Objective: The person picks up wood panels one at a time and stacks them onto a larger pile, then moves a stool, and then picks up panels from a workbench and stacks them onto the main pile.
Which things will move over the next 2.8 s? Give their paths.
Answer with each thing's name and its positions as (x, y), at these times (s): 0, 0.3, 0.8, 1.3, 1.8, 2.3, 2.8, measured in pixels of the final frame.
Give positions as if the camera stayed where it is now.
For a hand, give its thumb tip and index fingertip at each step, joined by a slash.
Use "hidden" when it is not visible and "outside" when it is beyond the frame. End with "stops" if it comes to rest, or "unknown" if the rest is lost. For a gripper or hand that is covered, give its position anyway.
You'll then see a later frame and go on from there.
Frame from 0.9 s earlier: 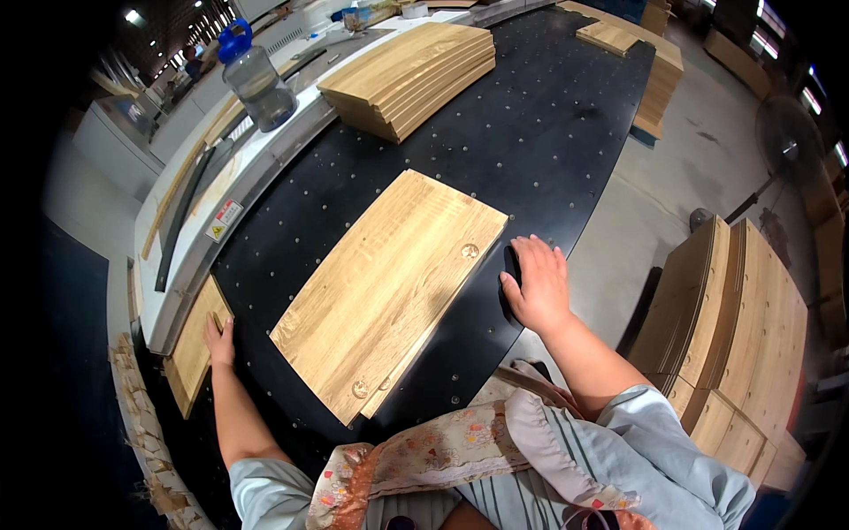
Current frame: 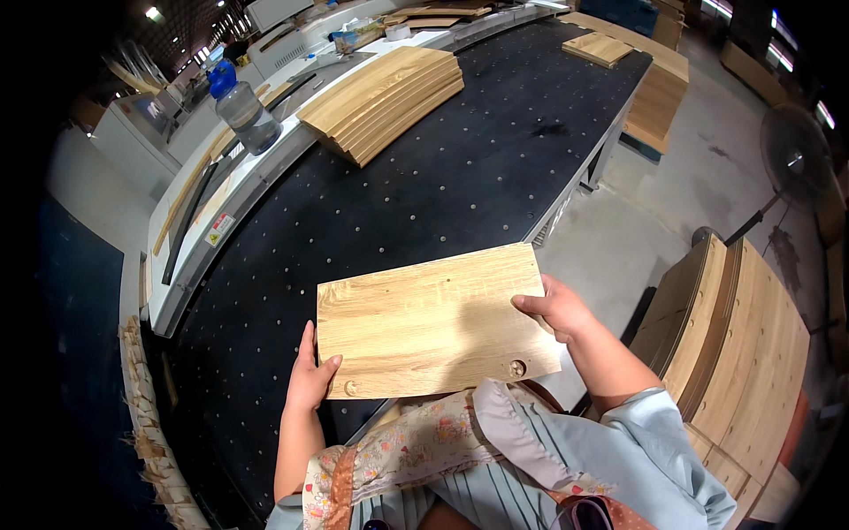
small stack of light wood panels: (430, 322) (377, 285) (388, 279) (555, 423) (666, 521) (687, 529) (701, 510)
left hand: (335, 357)/(313, 323) (266, 330)/(258, 310) (292, 331)/(292, 323) (461, 341)/(471, 325) (696, 432)/(692, 438) (614, 502)/(628, 483) (609, 500)/(617, 479)
right hand: (517, 300)/(514, 285) (484, 280)/(485, 232) (485, 311)/(504, 275) (580, 491)/(586, 463) outside outside outside

